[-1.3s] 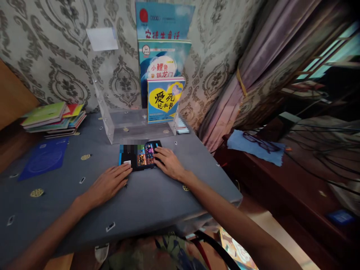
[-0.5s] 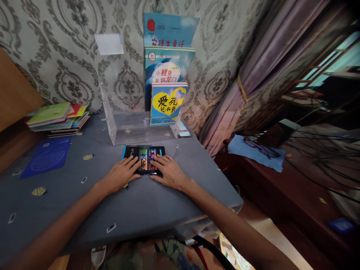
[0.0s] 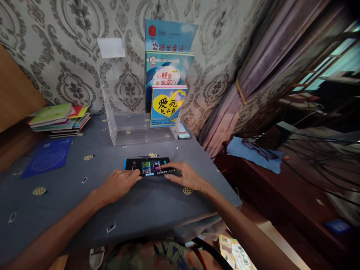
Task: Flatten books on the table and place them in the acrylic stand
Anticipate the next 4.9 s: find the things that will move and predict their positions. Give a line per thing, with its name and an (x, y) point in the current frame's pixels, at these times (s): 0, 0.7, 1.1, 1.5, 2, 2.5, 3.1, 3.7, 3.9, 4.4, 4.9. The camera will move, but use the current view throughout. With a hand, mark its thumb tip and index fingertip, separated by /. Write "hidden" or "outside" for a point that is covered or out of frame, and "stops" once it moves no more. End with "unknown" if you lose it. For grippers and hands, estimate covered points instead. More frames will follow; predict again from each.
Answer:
blue book with Earth cover: (148, 167) (143, 159) (148, 160) (148, 161) (148, 162) (149, 162) (148, 163) (148, 164) (148, 163) stops
left hand: (140, 178)/(136, 180) (127, 154)/(128, 162) (132, 159)/(129, 165) (134, 152)/(136, 149) (133, 152)/(137, 148) (134, 152)/(137, 149) (135, 152)/(138, 149) (152, 149)/(155, 146) (154, 148)/(158, 146) (156, 155)/(162, 152) (159, 170)/(167, 169)
right hand: (164, 176)/(158, 168) (159, 156)/(159, 160) (156, 150)/(160, 155) (161, 151)/(160, 152) (136, 156)/(129, 150) (155, 151)/(151, 146) (159, 147)/(155, 141) (162, 142)/(157, 137) stops

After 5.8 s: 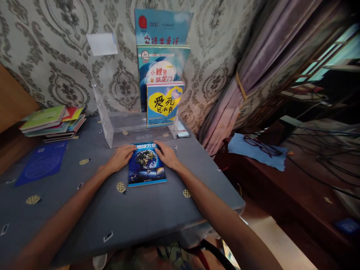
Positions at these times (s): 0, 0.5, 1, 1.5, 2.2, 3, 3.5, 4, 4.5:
blue book with Earth cover: (146, 164) (146, 163) (147, 163) (147, 163) (147, 163) (148, 164) (149, 164) (146, 159) (133, 171)
right hand: (155, 149)/(151, 142) (131, 165)/(127, 159) (127, 194)/(123, 183) (140, 201)/(132, 187) (166, 193)/(156, 183) (150, 151)/(148, 147) (151, 152)/(148, 146) (155, 145)/(152, 139) (152, 146)/(150, 142)

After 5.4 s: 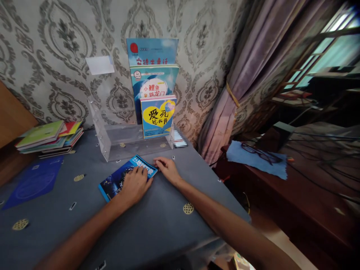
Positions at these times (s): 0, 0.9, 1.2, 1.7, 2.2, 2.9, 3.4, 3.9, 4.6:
blue book with Earth cover: (127, 180) (127, 178) (126, 179) (134, 187) (141, 181) (140, 180) (141, 180) (140, 181) (140, 184)
left hand: (150, 177)/(146, 173) (148, 175)/(146, 175) (151, 179)/(148, 173) (126, 180)/(126, 176) (154, 204)/(154, 188) (155, 197)/(156, 190) (153, 197)/(155, 192) (153, 196)/(156, 189) (145, 171)/(146, 163)
right hand: (156, 162)/(151, 160) (161, 154)/(155, 154) (151, 165)/(149, 169) (152, 163)/(150, 163) (153, 160)/(148, 158) (153, 169)/(148, 172) (166, 182)/(156, 183) (161, 203)/(157, 206) (162, 208)/(157, 207)

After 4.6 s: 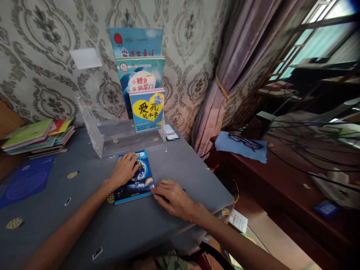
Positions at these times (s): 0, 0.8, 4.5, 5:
blue book with Earth cover: (134, 175) (134, 175) (134, 173) (135, 167)
left hand: (139, 164)/(139, 156) (123, 167)/(123, 159) (121, 155)/(130, 157) unknown
right hand: (154, 195)/(150, 195) (134, 166)/(137, 155) (136, 158)/(130, 164) (141, 153)/(132, 163)

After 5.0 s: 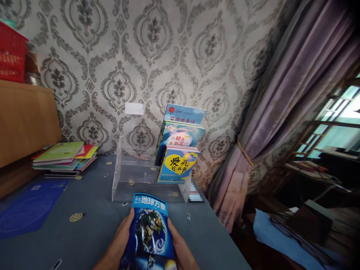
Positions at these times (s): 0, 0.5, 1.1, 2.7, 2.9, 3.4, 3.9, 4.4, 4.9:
blue book with Earth cover: (150, 235) (148, 232) (147, 238) (159, 212) (161, 210) (160, 206) (160, 207) (157, 202) (158, 202)
right hand: (161, 215)/(146, 224) (161, 216)/(146, 221) (167, 218)/(157, 217) (182, 201)/(170, 205) (183, 200)/(170, 198) (176, 208)/(170, 198) (169, 210)/(170, 200) (171, 217)/(168, 194) (172, 216)/(169, 197)

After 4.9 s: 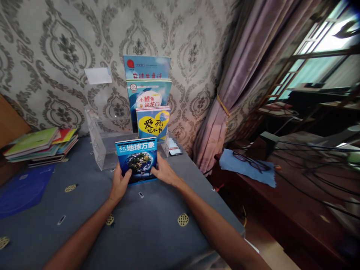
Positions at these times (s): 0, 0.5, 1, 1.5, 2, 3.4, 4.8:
blue book with Earth cover: (138, 160) (138, 159) (138, 157) (139, 159) (144, 163) (152, 140) (153, 141)
left hand: (131, 167)/(129, 159) (131, 167)/(129, 158) (132, 167)/(129, 159) (134, 162)/(133, 161) (136, 163)/(135, 154) (142, 145)/(136, 144) (142, 146)/(138, 146)
right hand: (152, 168)/(149, 155) (152, 167)/(149, 157) (153, 165)/(151, 155) (158, 159)/(154, 146) (158, 161)/(158, 149) (166, 140)/(167, 134) (168, 143)/(166, 134)

